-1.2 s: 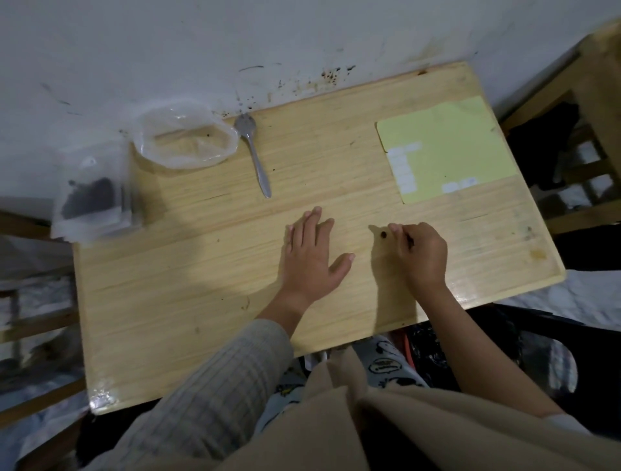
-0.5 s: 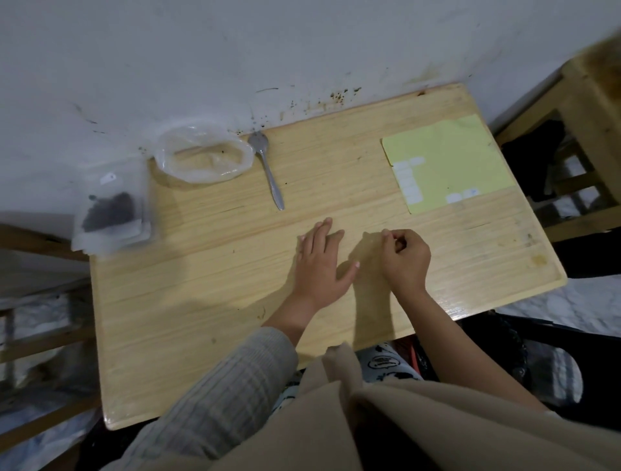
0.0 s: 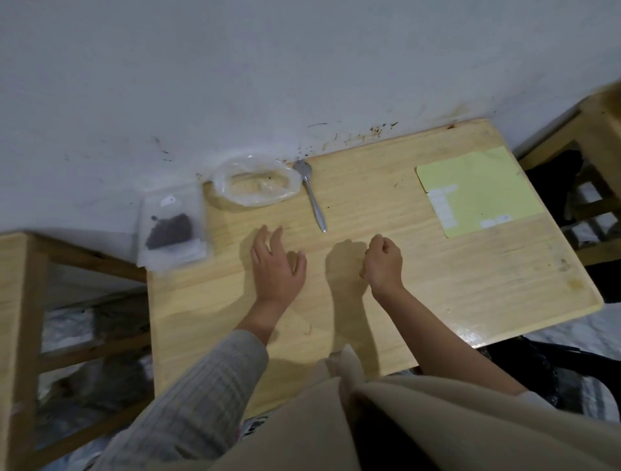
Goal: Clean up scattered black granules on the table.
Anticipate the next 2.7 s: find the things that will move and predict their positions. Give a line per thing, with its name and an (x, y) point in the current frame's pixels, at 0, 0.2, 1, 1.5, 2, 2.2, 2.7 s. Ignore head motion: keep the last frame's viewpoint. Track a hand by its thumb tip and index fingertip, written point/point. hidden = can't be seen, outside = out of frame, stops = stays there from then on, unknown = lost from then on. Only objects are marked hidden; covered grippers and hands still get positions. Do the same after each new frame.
clear plastic bag: (255, 181) (255, 181) (349, 217) (536, 263) (610, 416) (597, 448) (524, 402)
bunch of black granules: (430, 260) (425, 257) (405, 244) hidden hidden hidden hidden
left hand: (301, 251)/(279, 233) (273, 214)/(244, 192) (325, 224)/(312, 205) (520, 264)/(507, 235) (603, 411)/(589, 392) (561, 418)/(552, 413) (516, 406)/(520, 384)
right hand: (377, 238)/(376, 254) (354, 223)/(343, 242) (413, 226)/(406, 232) outside/(614, 280) outside/(610, 393) (586, 410)/(584, 426) (531, 397)/(524, 400)

